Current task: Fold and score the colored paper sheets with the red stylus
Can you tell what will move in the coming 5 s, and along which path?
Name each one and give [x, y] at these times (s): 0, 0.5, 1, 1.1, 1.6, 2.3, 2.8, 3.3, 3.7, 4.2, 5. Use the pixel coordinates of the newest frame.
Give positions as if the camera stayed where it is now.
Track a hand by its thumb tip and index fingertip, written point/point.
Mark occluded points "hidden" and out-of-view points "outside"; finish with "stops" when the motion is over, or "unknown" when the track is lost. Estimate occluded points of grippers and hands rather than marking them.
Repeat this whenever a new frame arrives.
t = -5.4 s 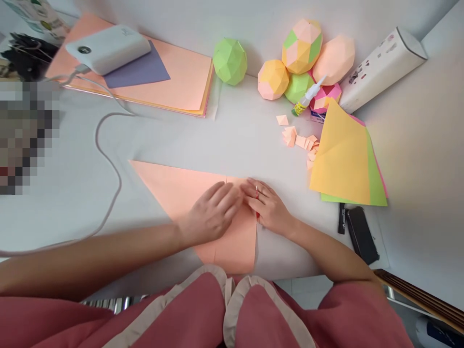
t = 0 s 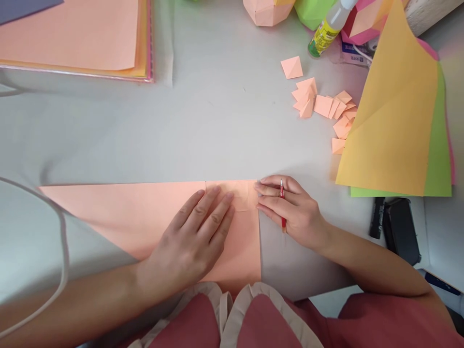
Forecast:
large peach paper sheet with diagonal fold: [181, 224] [180, 227] [180, 225] [179, 226] [185, 220] [183, 219] [183, 221] [183, 221] [183, 221] [184, 218] [183, 202]
red stylus: [283, 210] [282, 211] [282, 210] [282, 210] [239, 181] [247, 181] [246, 182] [246, 181] [246, 182] [252, 154] [265, 227]
small creased peach paper square: [244, 195] [244, 196] [244, 195] [244, 195] [243, 193] [241, 194] [241, 196] [241, 196] [241, 197] [242, 193] [232, 195]
left hand: [219, 227]/[234, 210] [219, 229]/[234, 210] [219, 229]/[236, 210] [220, 231]/[236, 211] [232, 235]/[240, 206] [238, 241]/[239, 205] [237, 241]/[239, 204] [238, 241]/[239, 205] [238, 242]/[239, 204] [237, 242]/[236, 206] [226, 207]/[224, 191]

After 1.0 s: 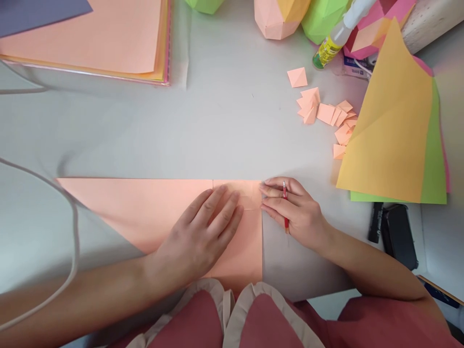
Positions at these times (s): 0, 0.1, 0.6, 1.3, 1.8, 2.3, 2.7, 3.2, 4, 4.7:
large peach paper sheet with diagonal fold: [187, 221] [186, 222] [190, 217] [189, 216] [188, 218] [189, 218] [189, 218] [189, 216] [191, 199] [185, 214]
red stylus: [286, 210] [286, 210] [248, 179] [253, 181] [253, 181] [253, 181] [253, 182] [261, 156] [268, 226] [270, 266]
small creased peach paper square: [249, 195] [249, 195] [247, 193] [246, 194] [245, 196] [246, 196] [245, 196] [247, 193] [237, 194] [241, 253]
left hand: [223, 228]/[240, 209] [224, 229]/[240, 210] [236, 234]/[244, 206] [241, 240]/[243, 204] [241, 239]/[244, 204] [241, 240]/[244, 204] [241, 240]/[243, 204] [240, 241]/[241, 205] [231, 206]/[229, 191] [202, 187]/[213, 190]

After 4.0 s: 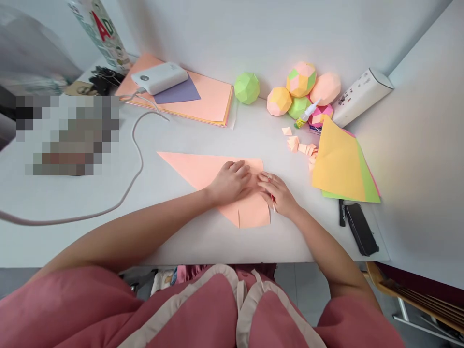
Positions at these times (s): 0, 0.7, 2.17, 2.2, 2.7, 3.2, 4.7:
red stylus: [273, 200] [275, 221] [275, 208] [275, 208] [272, 206] [278, 209] [282, 219]
small creased peach paper square: [255, 181] [257, 213] [256, 208] [257, 208] [257, 207] [259, 212] [259, 216]
left hand: [252, 186]/[249, 181] [240, 171]/[241, 177] [248, 215]/[248, 183] [248, 214]/[248, 184] [247, 211]/[252, 193] [250, 220]/[250, 223] [248, 224]/[255, 227]
right hand: [261, 193]/[255, 186] [264, 220]/[257, 220] [257, 216]/[258, 202] [257, 216]/[258, 202] [256, 214]/[257, 201] [263, 218]/[263, 208] [265, 223]/[263, 211]

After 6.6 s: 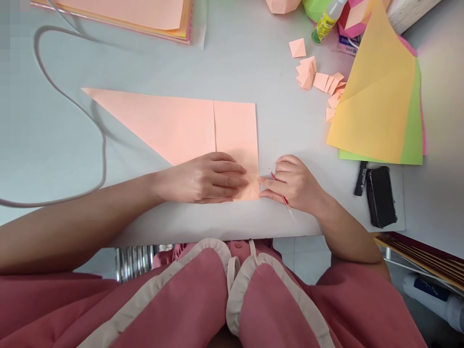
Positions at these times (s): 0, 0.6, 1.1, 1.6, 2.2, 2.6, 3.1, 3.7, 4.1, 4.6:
red stylus: [283, 197] [283, 197] [283, 197] [284, 191] [282, 193] [281, 193] [282, 191] [254, 220] [253, 214] [253, 213]
left hand: [232, 198]/[243, 198] [236, 196]/[242, 198] [235, 195]/[253, 203] [237, 194]/[255, 203] [238, 198]/[251, 209] [239, 199]/[245, 211] [240, 201]/[244, 213] [235, 201]/[240, 215] [233, 193]/[263, 187] [231, 193]/[267, 173]
right hand: [260, 193]/[262, 184] [260, 194]/[261, 184] [260, 196]/[266, 188] [259, 195]/[261, 183] [258, 196]/[259, 182] [256, 195]/[258, 182] [258, 194]/[259, 183] [234, 215]/[225, 220] [232, 206]/[236, 211] [232, 205]/[236, 209]

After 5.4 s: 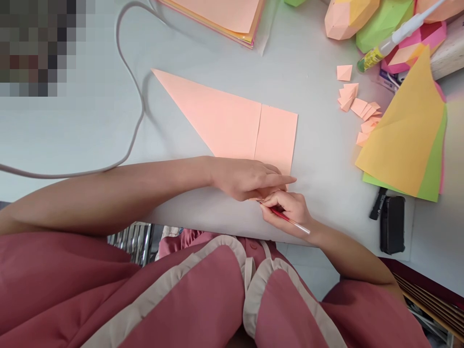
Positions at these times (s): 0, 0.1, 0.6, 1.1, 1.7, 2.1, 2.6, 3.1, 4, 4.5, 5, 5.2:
large peach paper sheet with diagonal fold: [241, 135] [241, 136] [241, 136] [242, 136] [243, 140] [246, 142] [246, 142] [246, 142] [249, 145] [249, 145] [248, 149] [226, 155]
red stylus: [284, 217] [284, 218] [284, 217] [293, 210] [312, 189] [303, 180] [298, 184] [296, 184] [294, 184] [294, 185] [295, 185] [296, 190]
small creased peach paper square: hidden hidden hidden hidden [284, 182] [281, 176] [283, 174] [282, 174] [281, 172] [279, 171] [280, 173] [284, 177]
left hand: [266, 195]/[306, 187] [267, 195]/[305, 187] [265, 195]/[303, 186] [266, 197]/[302, 186] [251, 107]/[258, 101] [236, 101]/[240, 99] [246, 114]/[239, 103] [246, 114]/[240, 102] [264, 187]/[268, 168] [263, 186]/[269, 167] [271, 200]/[240, 188] [248, 195]/[218, 191]
right hand: [263, 207]/[267, 212] [263, 207]/[267, 212] [263, 206]/[267, 212] [268, 206]/[277, 210] [292, 182]/[293, 169] [282, 180]/[288, 163] [286, 178]/[281, 167] [285, 178]/[281, 169] [284, 180]/[279, 171] [284, 180]/[279, 171] [285, 180]/[281, 169] [289, 182]/[283, 172]

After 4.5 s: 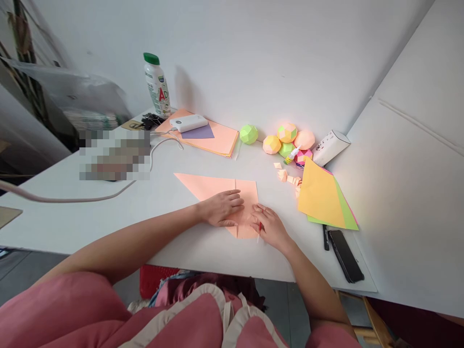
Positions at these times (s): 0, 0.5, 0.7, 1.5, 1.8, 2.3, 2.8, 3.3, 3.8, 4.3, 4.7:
large peach paper sheet with diagonal fold: [228, 201] [227, 202] [214, 208] [237, 224] [237, 226] [244, 233] [250, 242] [248, 244] [249, 244] [248, 238] [248, 235]
red stylus: [260, 226] [261, 226] [263, 230] [301, 267] [301, 262] [296, 262] [250, 212] [243, 213] [242, 220] [234, 215] [237, 218]
small creased peach paper square: [249, 217] [250, 219] [253, 221] [290, 248] [290, 249] [288, 247] [243, 210] [233, 204] [228, 204] [223, 202] [225, 206]
left hand: [238, 225]/[242, 215] [243, 230]/[223, 229] [228, 233]/[206, 235] [225, 247]/[236, 220] [228, 250]/[239, 222] [230, 261]/[243, 227] [240, 270]/[249, 234] [227, 255]/[225, 211] [229, 253]/[225, 217] [226, 235]/[226, 209] [227, 234]/[221, 210]
right hand: [253, 223]/[249, 217] [254, 224]/[250, 217] [257, 225]/[252, 218] [296, 255]/[293, 249] [296, 251]/[293, 248] [296, 247]/[291, 247] [248, 209]/[244, 212] [245, 210]/[242, 212] [241, 214]/[240, 223] [234, 209]/[230, 219] [236, 211]/[232, 217]

